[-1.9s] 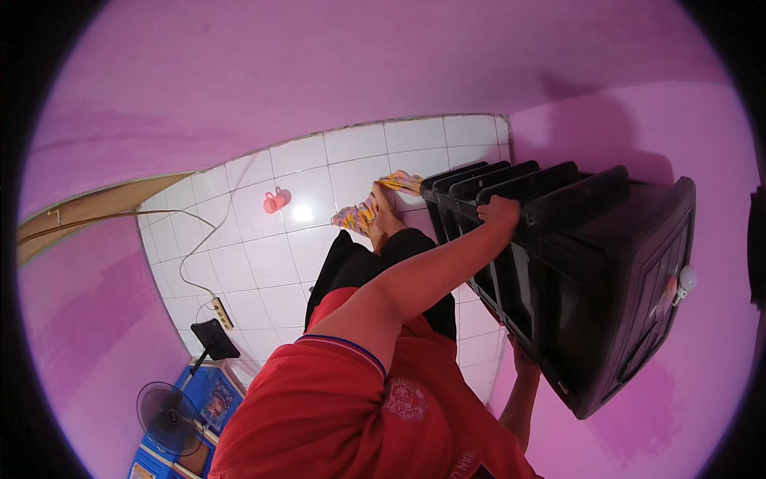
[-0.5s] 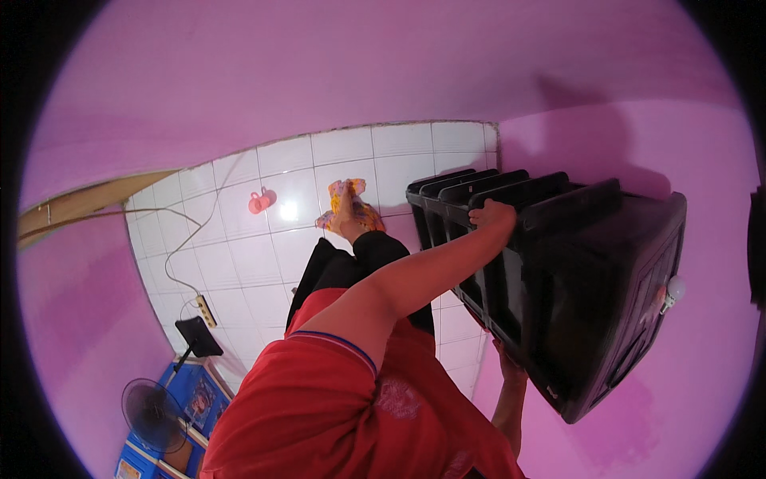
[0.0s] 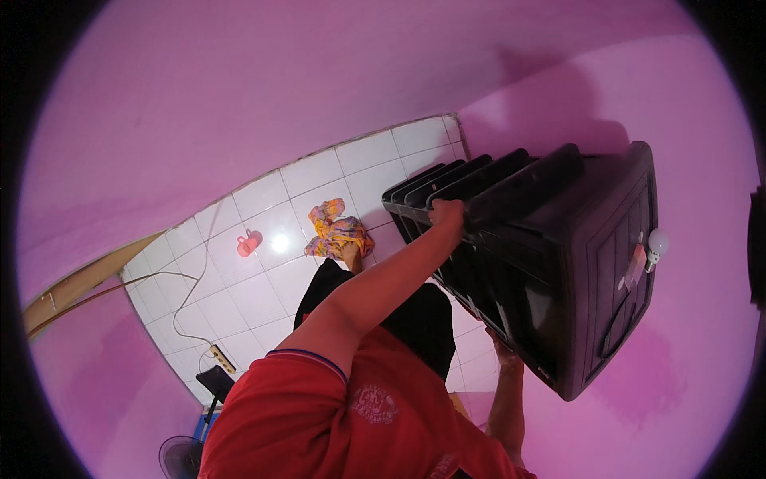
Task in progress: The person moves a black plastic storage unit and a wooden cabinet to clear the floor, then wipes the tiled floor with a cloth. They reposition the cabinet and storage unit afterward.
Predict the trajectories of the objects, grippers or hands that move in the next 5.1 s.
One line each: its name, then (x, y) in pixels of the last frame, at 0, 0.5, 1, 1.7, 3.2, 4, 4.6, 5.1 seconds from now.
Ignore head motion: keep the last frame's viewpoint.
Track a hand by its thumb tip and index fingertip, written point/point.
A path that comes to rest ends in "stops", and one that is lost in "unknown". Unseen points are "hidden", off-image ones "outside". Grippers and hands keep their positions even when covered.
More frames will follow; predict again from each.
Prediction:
black plastic drawer unit with pink drawers: (539, 249) (532, 245) (540, 224) (553, 190) (531, 209) (539, 184) (539, 184) (525, 209)
left hand: (457, 204)/(445, 203) (451, 197)/(441, 194) (438, 133)/(441, 141) (448, 101)/(453, 116) (432, 115)/(447, 123) (437, 111)/(430, 118) (295, 253)/(295, 257) (318, 341)/(318, 343)
right hand: (525, 324)/(510, 312) (493, 329)/(497, 315) (497, 308)/(491, 290) (495, 293)/(491, 275) (507, 294)/(493, 279) (506, 280)/(491, 258) (505, 275)/(488, 256) (477, 317)/(475, 313)

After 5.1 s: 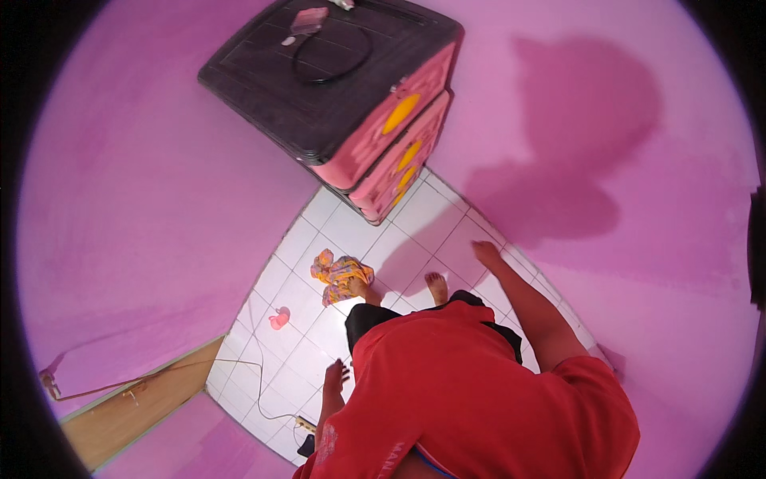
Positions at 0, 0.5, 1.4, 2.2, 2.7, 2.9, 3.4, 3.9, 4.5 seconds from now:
left hand: (337, 358)/(342, 362) (362, 328)/(362, 326) (374, 303)/(371, 305) (468, 214)/(459, 213) (490, 251)/(483, 246) (479, 265)/(474, 258) (419, 257)/(417, 247) (461, 340)/(457, 332) (420, 273)/(413, 269)
right hand: (472, 250)/(472, 248) (523, 306)/(523, 312) (519, 340)/(519, 338) (472, 391)/(464, 391) (337, 349)/(331, 352) (337, 355)/(339, 356) (318, 377)/(316, 372) (312, 402)/(309, 396) (380, 427)/(379, 423)

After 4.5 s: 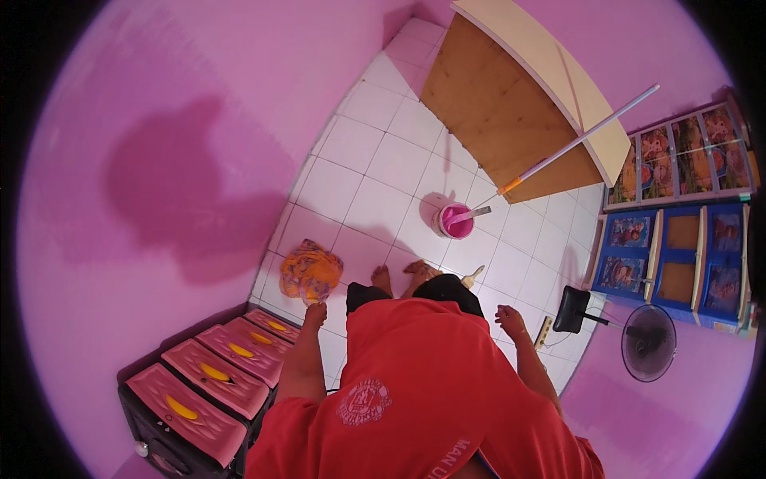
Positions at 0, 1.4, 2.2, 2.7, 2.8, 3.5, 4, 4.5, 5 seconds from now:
left hand: (325, 302)/(326, 307) (325, 234)/(322, 241) (298, 208)/(299, 219) (301, 212)/(302, 222) (303, 204)/(303, 214) (306, 201)/(307, 211) (302, 203)/(301, 203) (324, 77)/(322, 87) (326, 78)/(320, 90)
right hand: (500, 309)/(497, 308) (513, 33)/(521, 36) (513, 39)/(519, 45) (512, 37)/(519, 45) (511, 37)/(518, 44) (514, 40)/(520, 46) (513, 44)/(518, 47) stops

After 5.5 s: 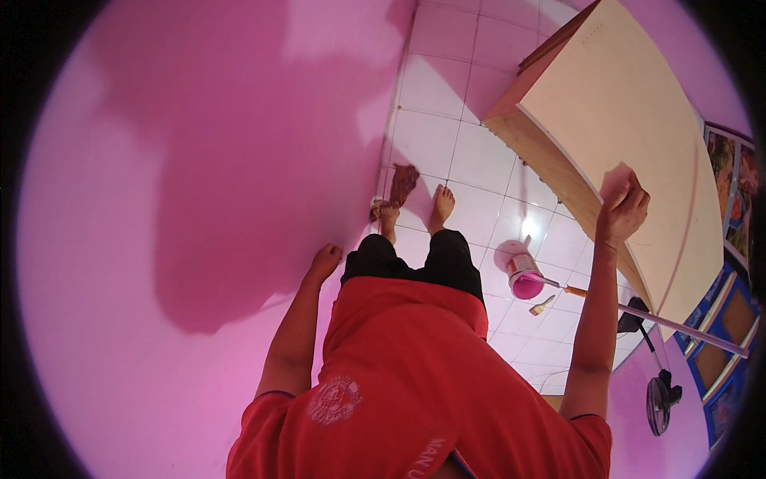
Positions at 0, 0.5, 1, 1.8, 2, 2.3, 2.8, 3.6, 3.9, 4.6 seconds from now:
left hand: (339, 246)/(339, 252) (359, 207)/(359, 208) (351, 242)/(347, 245) (358, 189)/(355, 193) (366, 199)/(364, 202) (362, 220)/(357, 221) (384, 195)/(377, 194) (361, 234)/(361, 234) (378, 258)/(379, 260) (344, 262)/(346, 262)

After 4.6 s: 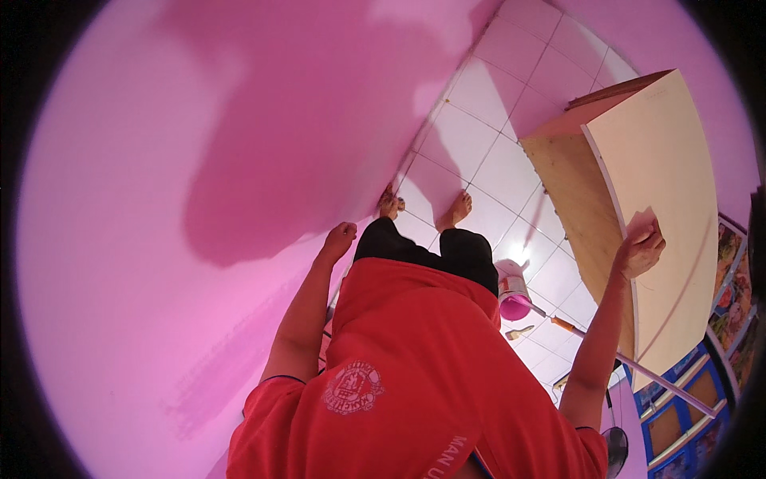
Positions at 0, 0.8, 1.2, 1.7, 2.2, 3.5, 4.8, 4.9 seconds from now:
left hand: (354, 226)/(354, 227) (355, 245)/(353, 249) (370, 206)/(367, 210) (402, 148)/(398, 153) (460, 79)/(454, 86) (520, 19)/(508, 21) outside outside
right hand: (651, 223)/(656, 218) (653, 228)/(656, 221) (650, 226)/(654, 219) (647, 229)/(652, 225) (643, 240)/(650, 234) (676, 103)/(680, 111) (661, 103)/(672, 106) (662, 102)/(673, 106)

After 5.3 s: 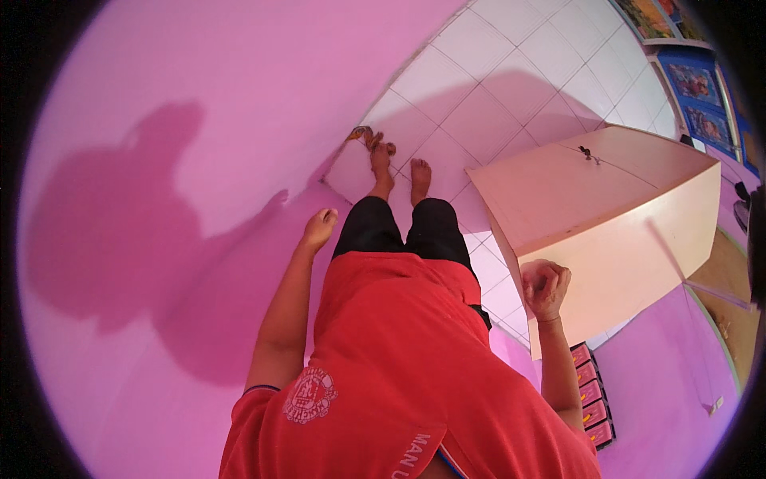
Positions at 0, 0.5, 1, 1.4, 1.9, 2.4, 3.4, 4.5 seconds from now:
left hand: (335, 211)/(333, 215) (335, 206)/(333, 211) (325, 213)/(323, 216) (333, 190)/(330, 193) (320, 208)/(317, 211) (327, 203)/(325, 209) (340, 217)/(339, 221) (334, 197)/(333, 200)

